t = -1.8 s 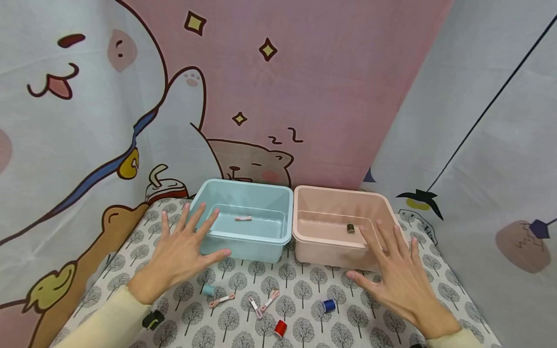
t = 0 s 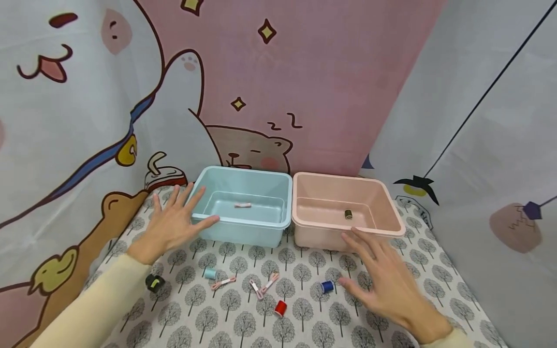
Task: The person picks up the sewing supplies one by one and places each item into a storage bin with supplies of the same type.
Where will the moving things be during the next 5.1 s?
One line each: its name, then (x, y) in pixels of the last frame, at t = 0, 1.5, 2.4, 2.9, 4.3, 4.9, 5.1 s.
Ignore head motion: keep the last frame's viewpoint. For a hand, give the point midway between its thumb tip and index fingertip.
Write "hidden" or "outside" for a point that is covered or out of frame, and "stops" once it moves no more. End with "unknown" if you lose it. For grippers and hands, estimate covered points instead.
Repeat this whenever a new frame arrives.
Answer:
dark blue thread spool: (327, 287) (327, 287) (328, 287) (328, 286) (328, 265) (331, 248) (332, 239)
right hand: (347, 258) (330, 281) (326, 291) (327, 290) (330, 268) (332, 251) (333, 242)

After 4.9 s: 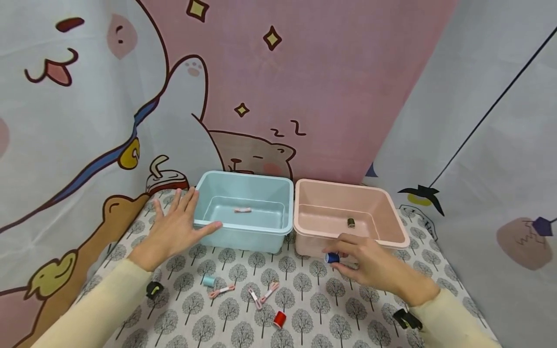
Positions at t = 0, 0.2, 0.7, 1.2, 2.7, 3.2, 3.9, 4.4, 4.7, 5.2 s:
dark blue thread spool: (332, 258) (334, 249) (339, 223) (341, 206) (326, 216) stops
right hand: (333, 261) (335, 251) (342, 227) (344, 208) (347, 194) (348, 201) (337, 220) (327, 235) (320, 244) (307, 261)

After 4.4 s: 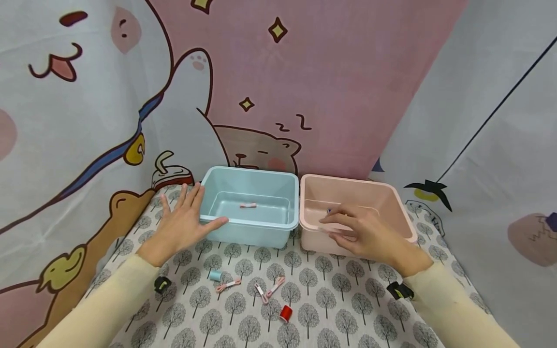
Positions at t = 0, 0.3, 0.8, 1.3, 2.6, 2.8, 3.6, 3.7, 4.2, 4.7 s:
right hand: (333, 231) (327, 240) (314, 257) (302, 269) (282, 289) (281, 289) (283, 290) (283, 290) (284, 290) (288, 289)

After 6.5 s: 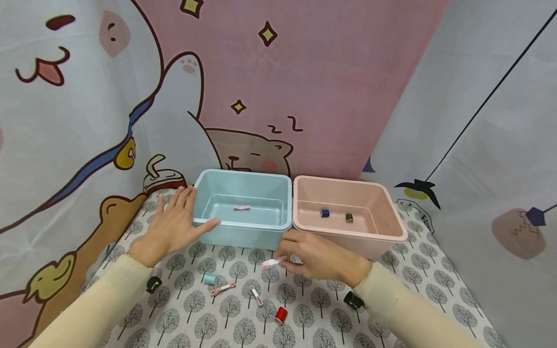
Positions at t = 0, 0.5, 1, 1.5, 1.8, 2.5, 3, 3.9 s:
pink and white sewing clip: (273, 262) (270, 243) (268, 225) (270, 209) (266, 202) (261, 191) (258, 184) (263, 209)
right hand: (285, 264) (283, 246) (281, 227) (282, 211) (278, 204) (271, 190) (268, 184) (271, 179)

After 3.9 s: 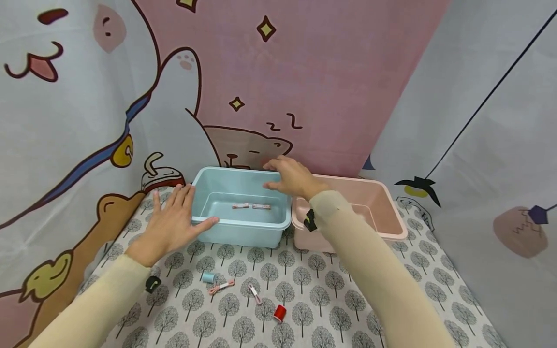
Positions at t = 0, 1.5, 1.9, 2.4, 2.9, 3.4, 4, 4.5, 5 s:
right hand: (270, 177) (279, 201) (287, 221) (292, 239) (291, 259) (288, 281) (286, 304) (283, 317) (283, 320)

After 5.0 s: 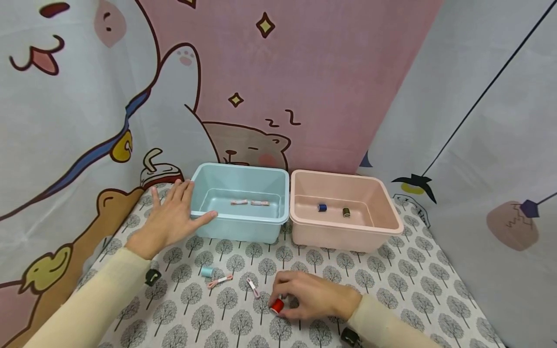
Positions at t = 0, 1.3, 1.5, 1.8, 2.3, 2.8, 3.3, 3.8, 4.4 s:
red thread spool: (277, 306) (282, 295) (284, 291) (288, 286) (292, 279) (297, 271) (300, 259) (305, 246) (312, 225)
right hand: (280, 313) (287, 301) (289, 296) (292, 292) (296, 285) (299, 277) (303, 264) (309, 252) (316, 231)

